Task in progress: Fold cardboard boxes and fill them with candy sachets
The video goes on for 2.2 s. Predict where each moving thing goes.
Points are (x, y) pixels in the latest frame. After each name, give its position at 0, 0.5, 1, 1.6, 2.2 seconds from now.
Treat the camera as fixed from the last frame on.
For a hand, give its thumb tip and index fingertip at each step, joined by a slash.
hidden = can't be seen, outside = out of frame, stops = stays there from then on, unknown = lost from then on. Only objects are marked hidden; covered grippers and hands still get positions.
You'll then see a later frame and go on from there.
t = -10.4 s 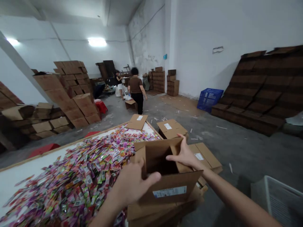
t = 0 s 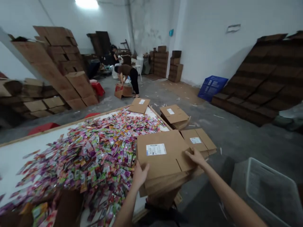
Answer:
brown cardboard box with white label: (163, 153) (165, 140) (169, 153) (180, 147) (177, 145)
left hand: (148, 164)/(139, 158) (128, 163)/(127, 163) (132, 148)/(129, 148) unknown
right hand: (186, 151)/(189, 148) (192, 134)/(191, 135) (192, 119)/(192, 116) (196, 124)/(186, 118) (204, 129)/(187, 129)

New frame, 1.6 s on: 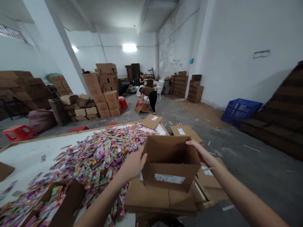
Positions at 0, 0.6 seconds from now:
right hand: (186, 144)/(181, 137) (192, 150)/(181, 149)

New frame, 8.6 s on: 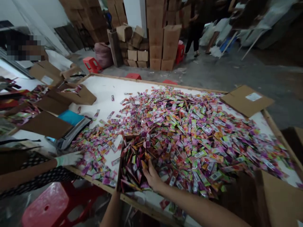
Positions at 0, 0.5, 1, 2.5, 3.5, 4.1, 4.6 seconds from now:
brown cardboard box with white label: (135, 164) (123, 168) (120, 168) outside outside hidden hidden
brown cardboard box with white label: (284, 202) (284, 202) (284, 202) outside hidden hidden outside
right hand: (142, 169)/(143, 155) (126, 175)/(133, 157) (140, 168)/(148, 155) outside unknown

